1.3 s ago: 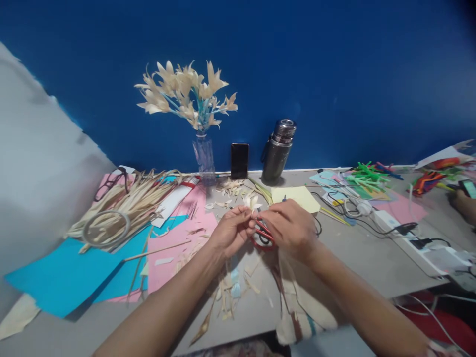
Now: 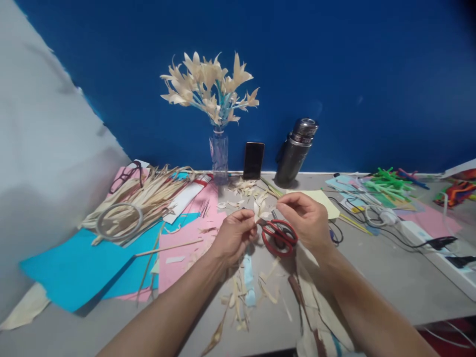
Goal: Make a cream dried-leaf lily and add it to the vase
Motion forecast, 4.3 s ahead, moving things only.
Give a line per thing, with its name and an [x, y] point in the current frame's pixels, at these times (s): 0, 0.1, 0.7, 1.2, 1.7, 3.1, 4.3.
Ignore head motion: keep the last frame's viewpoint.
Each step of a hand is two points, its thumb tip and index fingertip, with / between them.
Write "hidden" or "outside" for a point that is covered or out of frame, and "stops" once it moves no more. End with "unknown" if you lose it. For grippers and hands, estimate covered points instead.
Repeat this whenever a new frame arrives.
left hand: [261, 219]/[254, 219] [263, 221]/[255, 220] [261, 219]/[253, 221] [265, 223]/[262, 224] stops
right hand: [278, 204]/[278, 206] [280, 207]/[280, 209] [280, 214]/[278, 217] [274, 215]/[270, 218] [273, 217]/[269, 221] [270, 221]/[270, 213] [270, 222]/[269, 211]

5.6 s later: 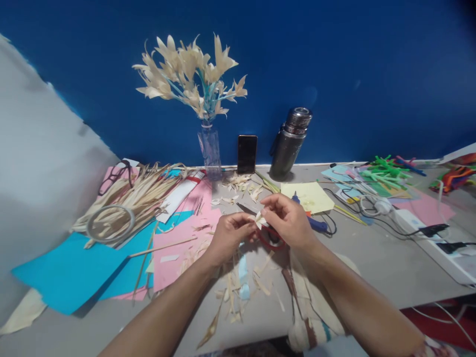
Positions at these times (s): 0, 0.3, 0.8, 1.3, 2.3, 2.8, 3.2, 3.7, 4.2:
cream dried-leaf lily: [260, 220] [259, 220] [256, 214] [262, 223] [259, 226] [254, 217] [250, 210] [250, 211] [192, 182]
left hand: [261, 225]/[259, 228] [257, 223]/[255, 225] [251, 216]/[253, 221] [260, 225]/[259, 229] [257, 228]/[260, 235] [253, 221]/[252, 223] [250, 216]/[250, 221] [250, 217]/[249, 219] [196, 190]/[194, 192]
right hand: [263, 211]/[262, 205] [263, 212]/[261, 206] [267, 205]/[265, 204] [267, 218]/[259, 216] [262, 223]/[263, 229] [267, 207]/[266, 213] [261, 214]/[260, 219] [258, 215]/[257, 220] [262, 208]/[265, 213]

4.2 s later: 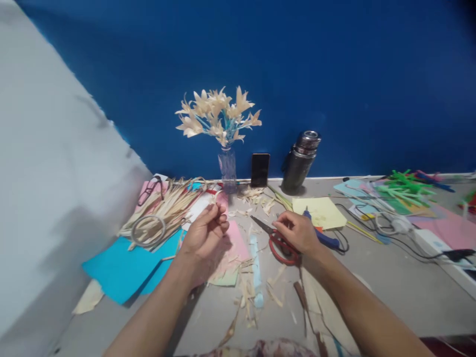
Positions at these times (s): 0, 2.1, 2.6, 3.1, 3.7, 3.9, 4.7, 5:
cream dried-leaf lily: [216, 198] [175, 218] [189, 230] [210, 229] [225, 231] [220, 228] [243, 280] [208, 245]
light blue ribbon strip: [256, 271] [256, 271] [256, 271] [260, 260] [243, 262] [230, 256] [268, 287] [268, 287]
left hand: [220, 206]/[217, 207] [169, 223]/[166, 224] [196, 236]/[192, 240] [214, 240]/[213, 242] [230, 238]/[230, 239] [226, 235]/[226, 236] [239, 275]/[234, 277] [211, 251]/[206, 253]

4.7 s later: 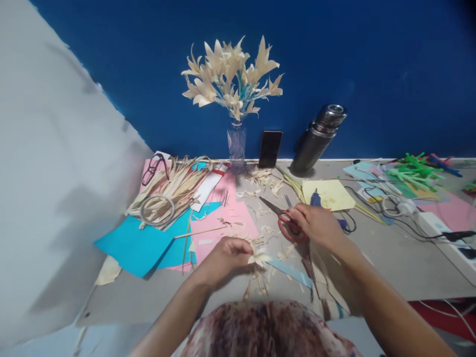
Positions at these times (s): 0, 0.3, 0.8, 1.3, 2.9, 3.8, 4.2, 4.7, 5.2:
cream dried-leaf lily: [260, 258] [222, 225] [215, 227] [217, 222] [222, 239] [244, 259] [266, 262] [239, 202] [245, 205]
left hand: [257, 254]/[251, 255] [226, 231]/[221, 233] [223, 231]/[221, 232] [220, 229]/[217, 228] [226, 247]/[219, 244] [244, 266]/[240, 264] [266, 266]/[261, 266] [248, 210]/[243, 209] [249, 210]/[244, 211]
right hand: [293, 210]/[296, 221] [305, 237]/[309, 246] [317, 241]/[316, 249] [324, 233]/[322, 240] [301, 242]/[300, 247] [314, 250]/[313, 254] [305, 241]/[304, 247] [261, 207]/[261, 210] [356, 180]/[350, 183]

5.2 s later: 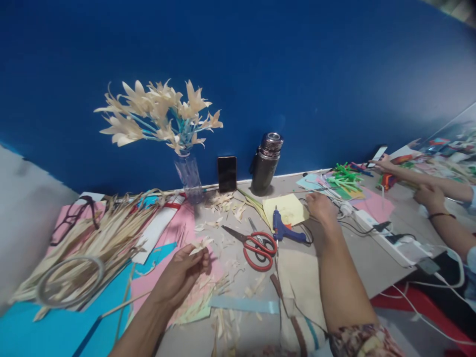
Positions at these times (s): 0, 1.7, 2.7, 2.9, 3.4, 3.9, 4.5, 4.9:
cream dried-leaf lily: [201, 247] [188, 246] [179, 312] [132, 301] outside [175, 316] [169, 264] [194, 242]
left hand: [206, 251]/[200, 254] [199, 247]/[198, 251] [180, 309]/[180, 314] [137, 311]/[136, 317] outside unknown
right hand: [306, 195]/[303, 198] [312, 193]/[311, 194] [270, 223]/[273, 226] [261, 239]/[269, 243] [247, 252]/[257, 255] [247, 250]/[252, 253] [245, 239]/[247, 245] [260, 242]/[262, 245]

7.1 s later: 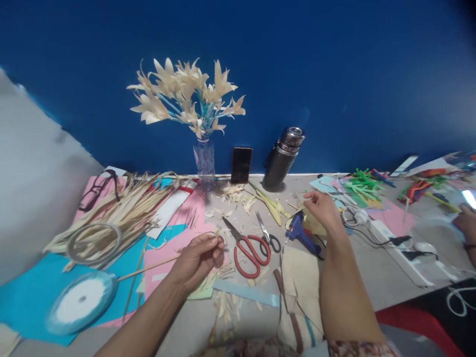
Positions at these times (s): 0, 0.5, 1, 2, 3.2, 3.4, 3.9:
cream dried-leaf lily: [217, 235] [219, 234] [200, 229] [235, 292] [190, 274] [158, 340] [209, 316]
yellow paper sheet: [309, 215] [296, 209] stops
left hand: [220, 239]/[219, 243] [223, 240]/[220, 245] [209, 238]/[206, 242] [227, 305]/[231, 302] [187, 291]/[198, 283] outside/[174, 341] [199, 325]/[214, 319]
right hand: [307, 202]/[304, 199] [267, 201]/[263, 201] [247, 219]/[245, 220] [237, 237]/[240, 238] [230, 245]/[230, 252] [261, 209]/[258, 213] [217, 302]/[198, 285]

